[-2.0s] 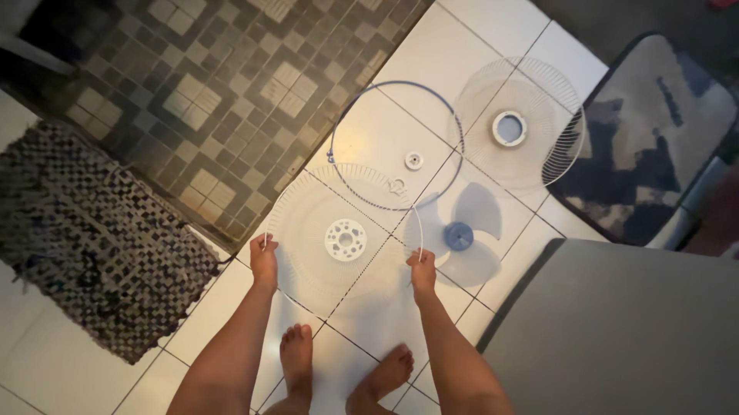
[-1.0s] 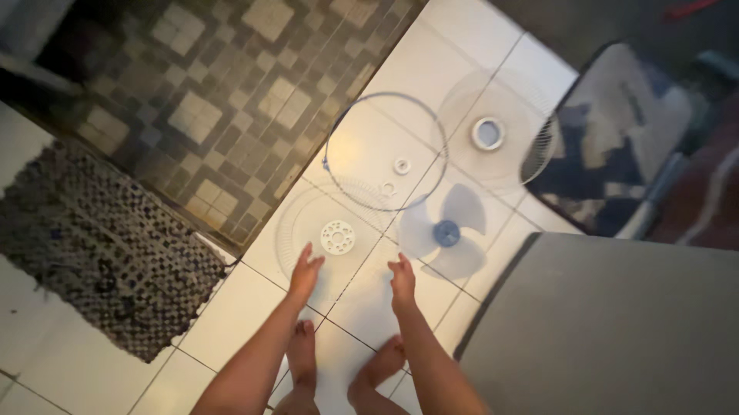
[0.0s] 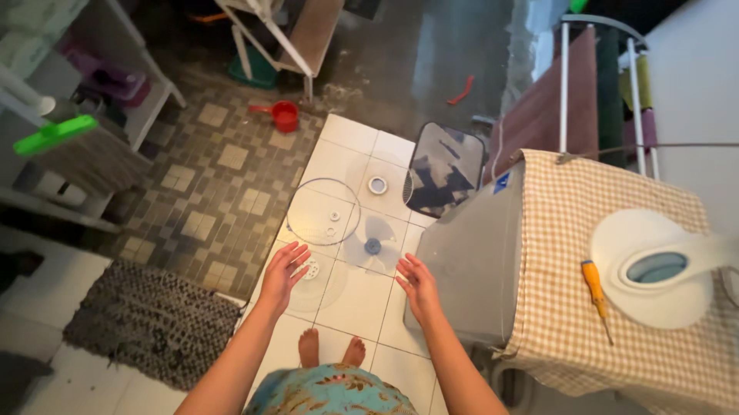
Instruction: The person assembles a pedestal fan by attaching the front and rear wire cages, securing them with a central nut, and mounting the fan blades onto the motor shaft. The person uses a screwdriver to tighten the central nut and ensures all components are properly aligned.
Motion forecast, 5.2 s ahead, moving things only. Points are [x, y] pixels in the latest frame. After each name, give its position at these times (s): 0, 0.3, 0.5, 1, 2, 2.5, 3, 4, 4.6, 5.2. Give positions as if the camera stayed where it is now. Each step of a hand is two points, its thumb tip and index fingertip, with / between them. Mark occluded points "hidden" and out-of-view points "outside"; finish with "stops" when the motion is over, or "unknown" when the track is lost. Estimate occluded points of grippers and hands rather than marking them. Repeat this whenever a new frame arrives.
white rear wire fan cage with perforated hub: [311, 271] [311, 271] [311, 271] [311, 271] [306, 266] [316, 239] [393, 196] [540, 232] outside outside
left hand: [290, 252]/[297, 243] [282, 259]/[288, 253] [276, 269]/[279, 264] [273, 290]/[262, 288] [266, 298]/[260, 286] [248, 268]/[242, 252] [296, 208]/[298, 180] [446, 174]/[452, 174] [625, 98]/[674, 121] [693, 144]/outside
right hand: [412, 261]/[406, 250] [394, 256]/[389, 250] [368, 255]/[365, 251] [341, 251]/[343, 250] [344, 247]/[346, 245] [386, 250]/[387, 242] [472, 255]/[480, 246] [616, 361]/[642, 362] outside outside

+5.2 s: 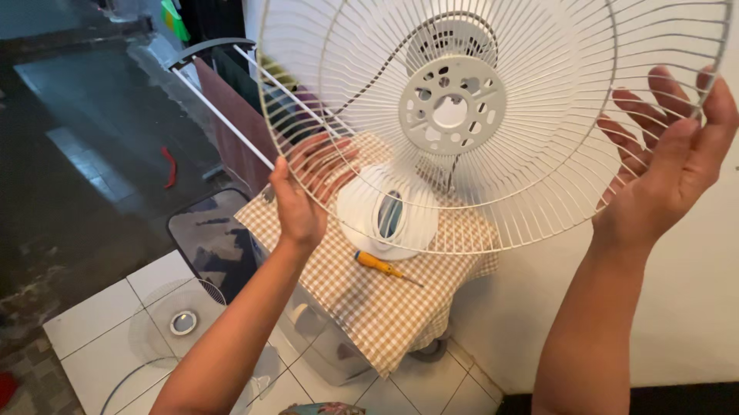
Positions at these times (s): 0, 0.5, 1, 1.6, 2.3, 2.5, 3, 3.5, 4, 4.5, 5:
white rear wire fan cage with perforated hub: [453, 107] [464, 89] [468, 76] [466, 61] stops
left hand: [277, 154]/[326, 135] [315, 136]/[354, 121] [328, 118]/[364, 106] [327, 105]/[368, 96] [327, 99]/[365, 89] [329, 89]/[367, 84] [377, 105]/[372, 93] [374, 105]/[369, 95] [376, 106]/[371, 96] [375, 105]/[336, 93] [437, 120]/[460, 93]
right hand: [682, 129]/[698, 88] [657, 93]/[662, 63] [644, 77]/[649, 50] [642, 59]/[650, 29] [631, 81]/[636, 51] [626, 80]/[639, 46] [630, 57]/[662, 22] [460, 83]/[456, 50] [459, 75]/[449, 55] [462, 72]/[454, 49] [462, 76]/[456, 51]

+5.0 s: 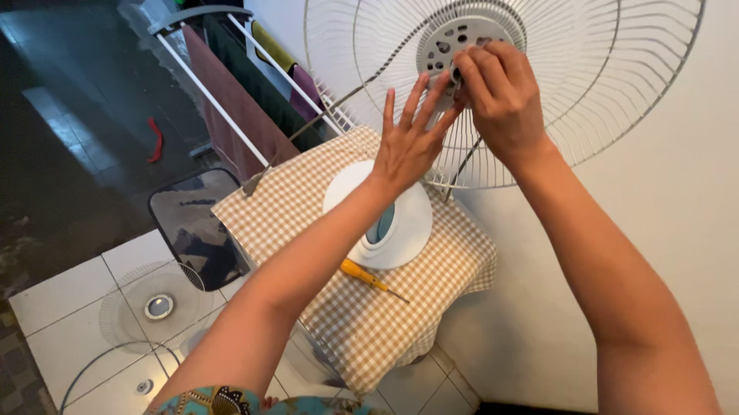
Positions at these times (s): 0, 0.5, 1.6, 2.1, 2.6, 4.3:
white rear wire fan cage with perforated hub: [466, 60] [477, 58] hidden [459, 39] [460, 55] [467, 51]
left hand: [435, 126]/[462, 98] [380, 136]/[324, 111] unknown
right hand: [465, 81]/[461, 52] [471, 77]/[469, 50] [482, 126]/[487, 104] [456, 85]/[483, 37] [453, 83]/[469, 47] [458, 96]/[483, 57]

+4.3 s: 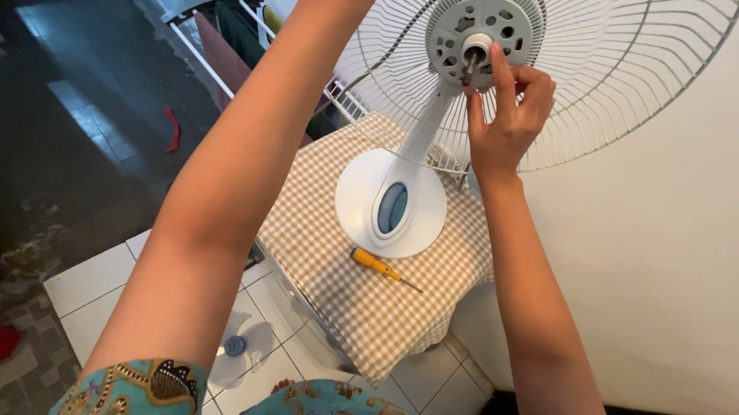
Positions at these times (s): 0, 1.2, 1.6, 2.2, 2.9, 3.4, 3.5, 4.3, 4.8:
right hand: [469, 88]/[495, 48] [482, 93]/[494, 43] [483, 79]/[486, 45] [489, 72]/[487, 48] [488, 78]/[490, 47] [478, 82]/[486, 47] [480, 82]/[486, 47] [492, 67]/[485, 41] [483, 69]/[499, 31]

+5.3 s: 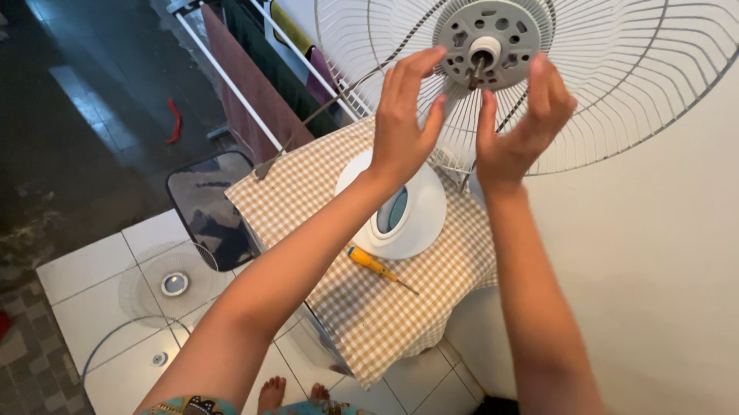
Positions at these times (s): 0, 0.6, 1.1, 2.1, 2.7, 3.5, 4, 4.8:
white plastic lock nut: [166, 379] [166, 379] [166, 379] [163, 390] [138, 399] [289, 301] [436, 144] [463, 73]
left hand: [438, 100]/[438, 54] [228, 304]/[212, 287] outside [173, 392]/[165, 394] [129, 410]/[132, 402] [270, 308]/[274, 296] [419, 148]/[424, 131] [448, 80]/[450, 59]
right hand: [486, 95]/[536, 71] [303, 259]/[309, 239] [179, 360]/[171, 354] [133, 380]/[141, 388] [148, 390]/[143, 385] [292, 328]/[286, 291] [440, 171]/[489, 145] [454, 99]/[486, 77]

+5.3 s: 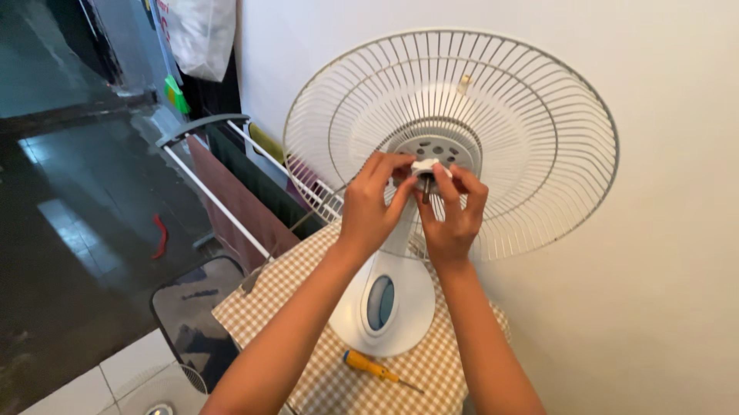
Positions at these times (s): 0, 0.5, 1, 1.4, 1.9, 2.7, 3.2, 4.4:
white plastic lock nut: [428, 173] [425, 170] [421, 168] [417, 170] [417, 166] [427, 165] [416, 165] [419, 162]
left hand: [412, 178]/[408, 158] [407, 168]/[418, 153] [407, 200]/[410, 175] [412, 187]/[414, 174] [408, 187]/[406, 169] [432, 182]/[426, 140] [396, 172]/[394, 149] [404, 185]/[412, 152]
right hand: [415, 189]/[439, 166] [422, 192]/[438, 175] [426, 190]/[433, 174] [424, 193]/[431, 184] [424, 186]/[431, 164] [443, 186]/[447, 167] [421, 183]/[437, 166] [410, 202]/[417, 183]

